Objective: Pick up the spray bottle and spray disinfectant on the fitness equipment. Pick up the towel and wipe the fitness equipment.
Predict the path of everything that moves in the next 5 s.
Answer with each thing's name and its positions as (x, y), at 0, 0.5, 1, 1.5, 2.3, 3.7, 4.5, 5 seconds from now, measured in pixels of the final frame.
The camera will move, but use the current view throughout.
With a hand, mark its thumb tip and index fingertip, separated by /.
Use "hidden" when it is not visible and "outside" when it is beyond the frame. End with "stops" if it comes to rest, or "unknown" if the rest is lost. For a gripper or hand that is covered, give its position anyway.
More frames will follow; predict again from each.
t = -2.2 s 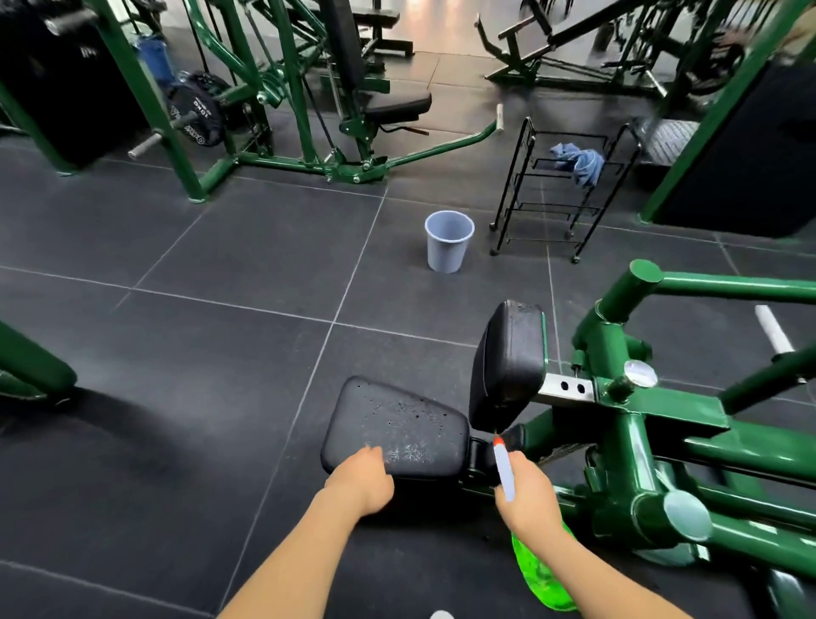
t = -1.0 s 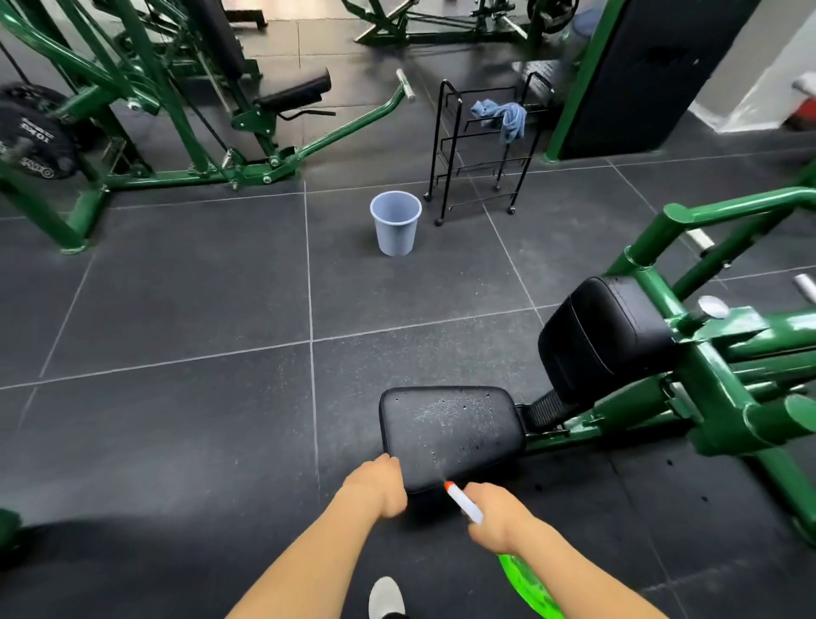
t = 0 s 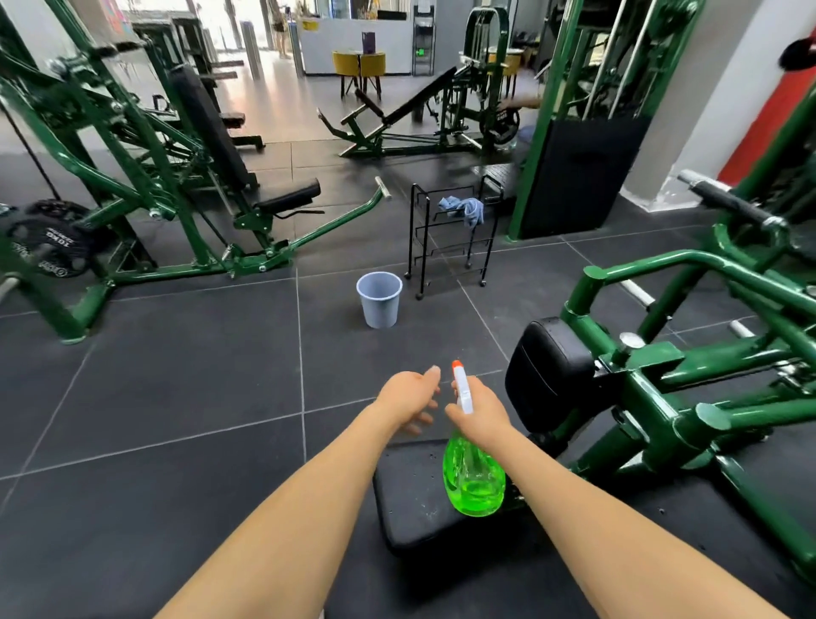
green spray bottle: (472, 459) (351, 353) (324, 278) (362, 219) (410, 163) (444, 186) (440, 187) (440, 171)
blue towel: (464, 208) (464, 208) (464, 208) (464, 208) (464, 208) (464, 208) (463, 207) (468, 180)
left hand: (435, 370)/(439, 395) (368, 306)/(356, 333) (350, 258)/(336, 269) (374, 213)/(372, 225) (420, 169)/(415, 171) (443, 190)/(441, 192) (439, 189)/(437, 189) (471, 175)/(469, 175)
right hand: (449, 406)/(454, 387) (352, 327)/(354, 320) (338, 274)/(345, 271) (379, 243)/(399, 240) (435, 198)/(442, 195) (470, 205)/(471, 207) (465, 208)/(473, 213) (480, 166)/(478, 165)

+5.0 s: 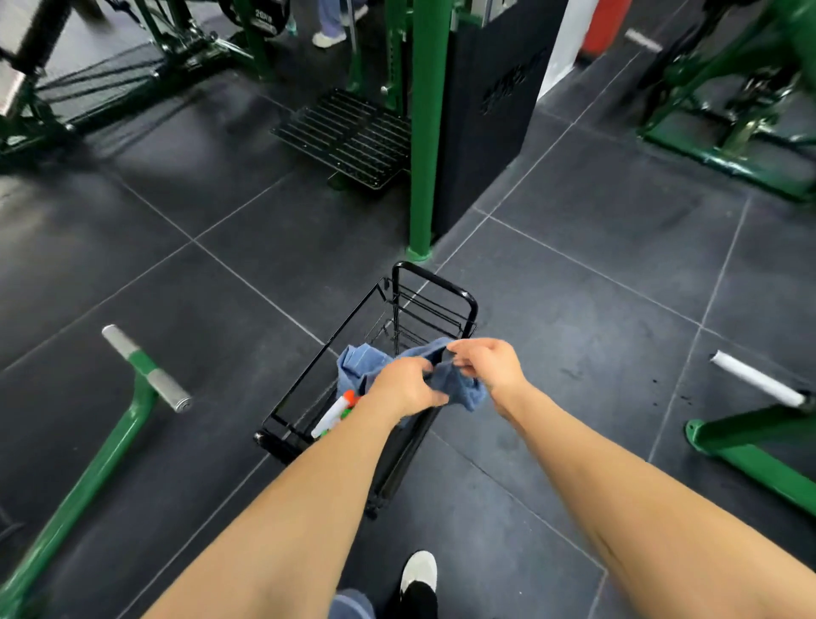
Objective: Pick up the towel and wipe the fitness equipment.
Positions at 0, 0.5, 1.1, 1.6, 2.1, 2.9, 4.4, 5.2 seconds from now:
blue towel: (414, 370) (566, 330) outside hidden hidden hidden hidden hidden
left hand: (445, 395)/(430, 386) (625, 231)/(611, 251) outside outside unknown
right hand: (456, 354)/(449, 356) (655, 311)/(649, 321) outside unknown

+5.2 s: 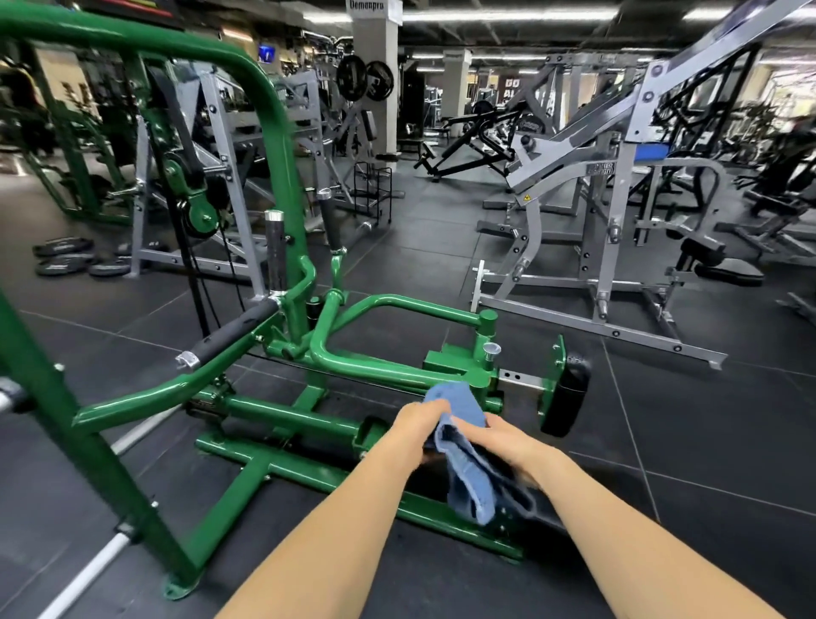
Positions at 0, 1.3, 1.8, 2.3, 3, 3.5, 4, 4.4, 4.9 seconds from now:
blue towel: (464, 449) (452, 372) (416, 370) (373, 363) (429, 371) (388, 366) (329, 353) (328, 339) (332, 341)
left hand: (454, 413)/(450, 417) (387, 378)/(390, 393) (354, 361)/(372, 378) (326, 356)/(355, 377) (371, 368)/(386, 378) (342, 377)/(349, 379) (303, 354)/(314, 353) (311, 350)/(300, 355) (299, 329)/(302, 342)
right hand: (443, 419)/(447, 432) (427, 362)/(447, 364) (381, 382)/(394, 342) (341, 364)/(360, 347) (416, 384)/(420, 353) (364, 381)/(371, 332) (302, 344)/(334, 352) (312, 318)/(335, 332) (311, 330)/(342, 337)

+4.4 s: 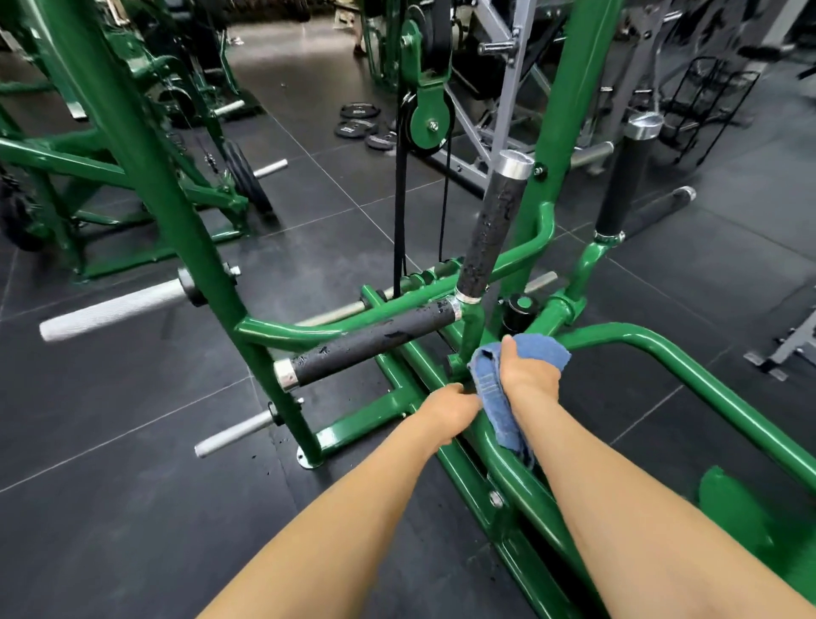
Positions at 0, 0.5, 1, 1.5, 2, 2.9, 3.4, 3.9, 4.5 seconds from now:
blue towel: (513, 380) (516, 392) (542, 354) (529, 375) (540, 359) (559, 312) (556, 340) (552, 335) (541, 345)
left hand: (474, 398)/(461, 383) (474, 353)/(473, 366) (519, 353)/(497, 372) (500, 343)/(500, 373) (502, 347)/(498, 379) (501, 349)/(500, 376) (499, 350)/(499, 380) (495, 348)/(497, 379) (504, 341)/(501, 382)
right hand: (504, 340)/(529, 371) (493, 362)/(536, 389) (544, 304)/(573, 338) (518, 333)/(536, 368) (540, 306)/(543, 338) (501, 317)/(522, 272) (506, 330)/(516, 312) (504, 313)/(520, 309) (523, 302)/(555, 301)

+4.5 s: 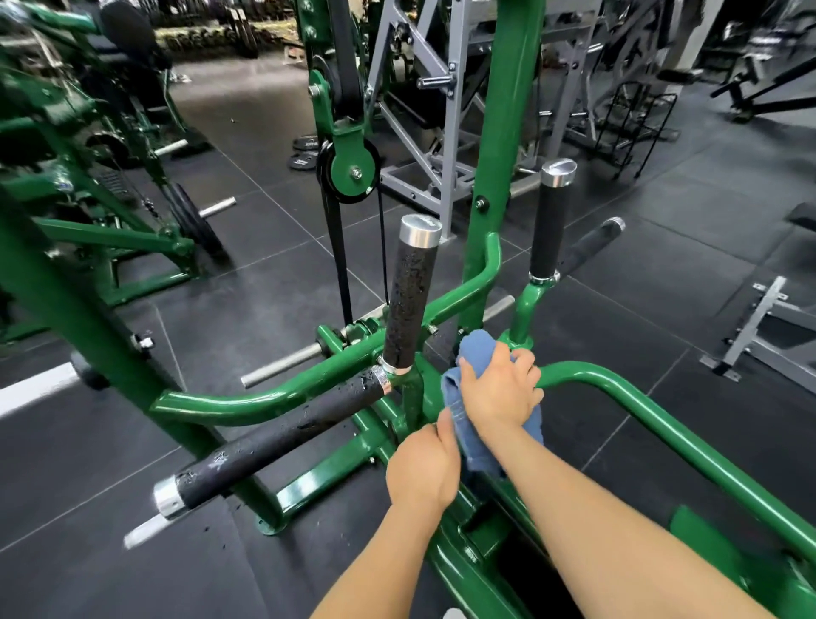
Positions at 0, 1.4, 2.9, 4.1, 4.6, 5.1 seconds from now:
blue towel: (487, 402) outside outside outside (514, 594) (505, 608)
left hand: (443, 407)/(445, 451) outside outside (464, 616)/(460, 534) (438, 534)/(435, 489) (414, 495)/(436, 459)
right hand: (464, 357)/(498, 351) outside/(458, 557) outside outside/(537, 613) (452, 562)/(483, 498) (457, 535)/(492, 547)

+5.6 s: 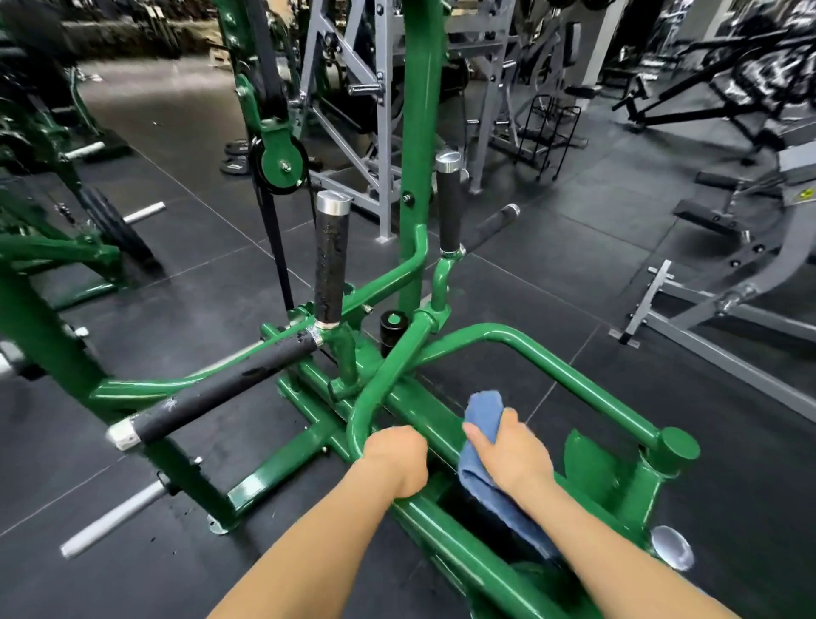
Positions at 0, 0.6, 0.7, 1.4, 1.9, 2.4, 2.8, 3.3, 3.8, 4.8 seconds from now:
blue towel: (495, 470) (464, 421) (445, 411) (490, 442) (478, 465) (545, 469) (575, 516) (567, 515) (581, 536) (646, 554)
left hand: (408, 459)/(408, 460) (426, 451)/(410, 424) (414, 441)/(394, 414) (470, 472)/(469, 469) (466, 474)/(466, 489) (522, 456)/(521, 455) (542, 518)/(549, 510) (518, 477)/(527, 464) (526, 535)/(522, 537) (609, 546)/(595, 546)
right hand: (470, 421)/(499, 421) (452, 459)/(447, 411) (438, 446)/(425, 402) (487, 486)/(471, 460) (502, 485)/(493, 467) (573, 489)/(545, 445) (551, 561)/(573, 504) (534, 517)/(561, 455) (586, 576)/(572, 507) (628, 557)/(663, 501)

